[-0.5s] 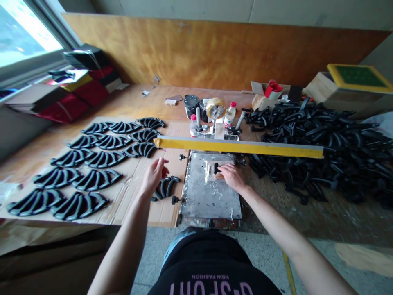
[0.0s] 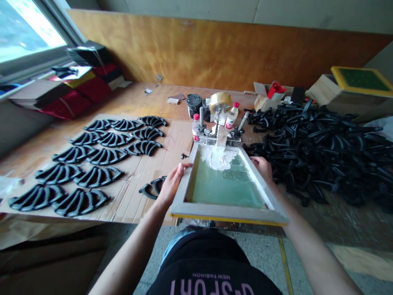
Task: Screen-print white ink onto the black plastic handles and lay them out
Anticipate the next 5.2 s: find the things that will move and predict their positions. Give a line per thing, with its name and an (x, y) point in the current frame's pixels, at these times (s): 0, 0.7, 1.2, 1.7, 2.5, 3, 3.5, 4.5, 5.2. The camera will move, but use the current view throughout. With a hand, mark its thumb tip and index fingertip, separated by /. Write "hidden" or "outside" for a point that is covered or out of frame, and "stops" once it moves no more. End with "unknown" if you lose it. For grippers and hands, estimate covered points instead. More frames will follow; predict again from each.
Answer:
screen-printing frame with green mesh: (223, 179) (218, 185) (219, 186) (235, 146) (237, 145) (237, 145) (225, 179) (219, 186) (235, 144)
small ink-covered squeegee: (222, 137) (216, 169) (216, 149) (222, 133) (222, 133) (222, 133) (222, 133) (213, 173) (223, 131)
black plastic handle: hidden hidden hidden (220, 170) (139, 202) (141, 196) stops
black plastic handle: hidden hidden hidden hidden (254, 163) (222, 169) hidden hidden (173, 178)
left hand: (184, 166)/(191, 166) (191, 183)/(190, 177) (191, 180)/(189, 173) (182, 143)/(188, 140) (145, 197)/(149, 209) (166, 156)/(171, 163) (183, 164)/(191, 166) (192, 183)/(190, 176) (176, 142)/(190, 139)
right hand: (251, 157)/(247, 153) (222, 175)/(221, 176) (218, 155)/(214, 146) (232, 165)/(232, 160) (255, 171)/(257, 165) (226, 172)/(224, 169) (247, 156)/(246, 153) (220, 175)/(215, 175) unknown

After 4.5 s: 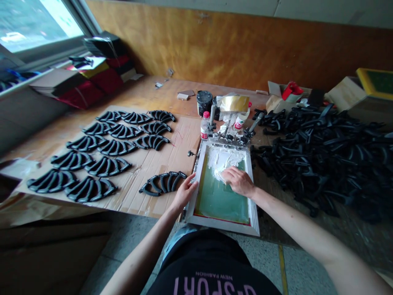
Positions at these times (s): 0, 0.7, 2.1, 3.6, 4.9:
screen-printing frame with green mesh: (224, 187) (244, 146) (247, 153) stops
small ink-covered squeegee: (222, 175) (234, 134) stops
bunch of black plastic handles: (164, 183) (164, 183) (148, 180) (148, 172) (145, 158)
black plastic handle: (147, 191) (147, 191) (134, 190) (135, 175) hidden
left hand: (198, 182)/(196, 175) (187, 140)/(201, 138) (141, 189)/(146, 197) (162, 183)/(156, 177) (167, 192)/(161, 188)

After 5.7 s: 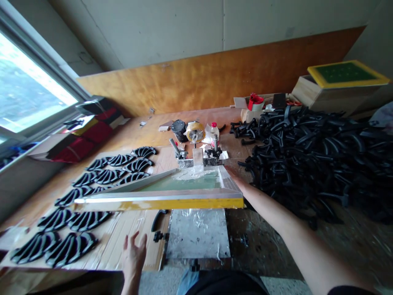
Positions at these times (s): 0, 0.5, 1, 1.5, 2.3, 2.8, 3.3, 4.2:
screen-printing frame with green mesh: (184, 187) (184, 187) (184, 187) (184, 187) (182, 191) (185, 185) (187, 215) (196, 216)
small ink-covered squeegee: (198, 159) (198, 159) (198, 159) (198, 159) (198, 159) (198, 159) (198, 159) (188, 206)
black plastic handle: hidden hidden hidden (201, 198) (195, 198) (194, 190) hidden hidden
left hand: (143, 234)/(139, 234) (146, 227)/(143, 224) (141, 227)/(139, 223) (150, 212)/(149, 208) (135, 183)/(151, 181) (139, 179)/(150, 178) (148, 199)/(159, 200) (170, 217)/(172, 208)

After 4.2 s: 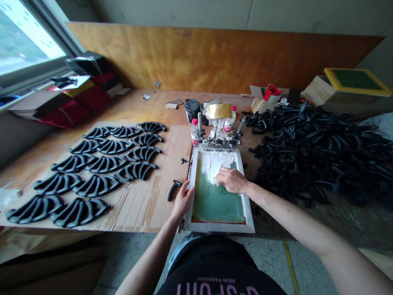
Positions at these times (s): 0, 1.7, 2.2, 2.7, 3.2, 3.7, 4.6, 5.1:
screen-printing frame with green mesh: (219, 188) (229, 150) (229, 150) (223, 172) (219, 189) (219, 189) (231, 151) (231, 151)
small ink-covered squeegee: (217, 178) (226, 138) (226, 138) (226, 138) (220, 157) (217, 176) (221, 135) (221, 135)
black plastic handle: hidden (256, 183) (224, 175) hidden hidden hidden (222, 174) (157, 200)
right hand: (223, 180)/(219, 183) (258, 185)/(250, 182) (221, 178)/(220, 177) unknown

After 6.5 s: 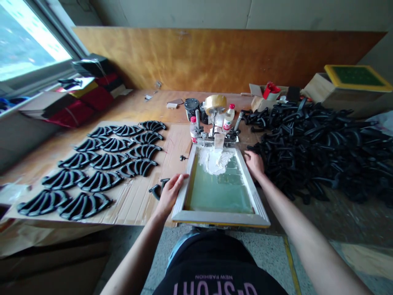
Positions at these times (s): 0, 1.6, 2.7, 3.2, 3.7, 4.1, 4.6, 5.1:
screen-printing frame with green mesh: (219, 184) (224, 154) (227, 144) (227, 144) (219, 179) (216, 185) stops
small ink-covered squeegee: (219, 143) (219, 143) (219, 143) (219, 143) (219, 143) (217, 150) (215, 165) (216, 143)
black plastic handle: hidden (219, 171) (149, 197) (154, 191) stops
black plastic handle: hidden hidden (236, 170) (216, 169) hidden hidden hidden hidden
left hand: (183, 177)/(188, 176) (178, 145)/(182, 145) (157, 193)/(156, 200) (169, 145)/(176, 147) (178, 167)/(186, 169) (190, 184)/(189, 179) (190, 184)/(189, 179) (183, 177)/(186, 174)

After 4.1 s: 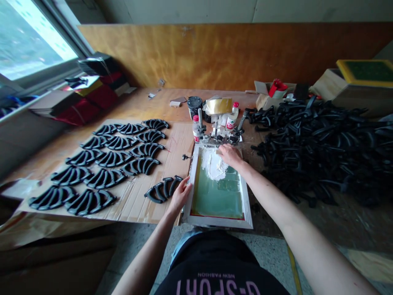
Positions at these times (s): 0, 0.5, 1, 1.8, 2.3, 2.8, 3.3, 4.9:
screen-printing frame with green mesh: (219, 185) (219, 185) (219, 185) (227, 146) (227, 146) (227, 146) (222, 178) (231, 151)
small ink-covered squeegee: (219, 152) (217, 167) (219, 143) (222, 133) stops
black plastic handle: hidden hidden hidden (196, 193) (143, 203) (140, 204) stops
black plastic handle: hidden hidden hidden hidden (264, 178) (221, 170) hidden hidden
left hand: (192, 184)/(191, 178) (192, 184)/(191, 179) (185, 177)/(188, 174) (190, 189)/(196, 192) (150, 203)/(152, 213) (177, 163)/(177, 171) (178, 161)/(189, 165) (173, 142)/(187, 144)
right hand: (220, 154)/(218, 151) (223, 170)/(220, 173) (224, 146)/(220, 136) (217, 187)/(210, 186) (269, 175)/(262, 172) (228, 167)/(231, 165) (243, 157)/(240, 154) unknown

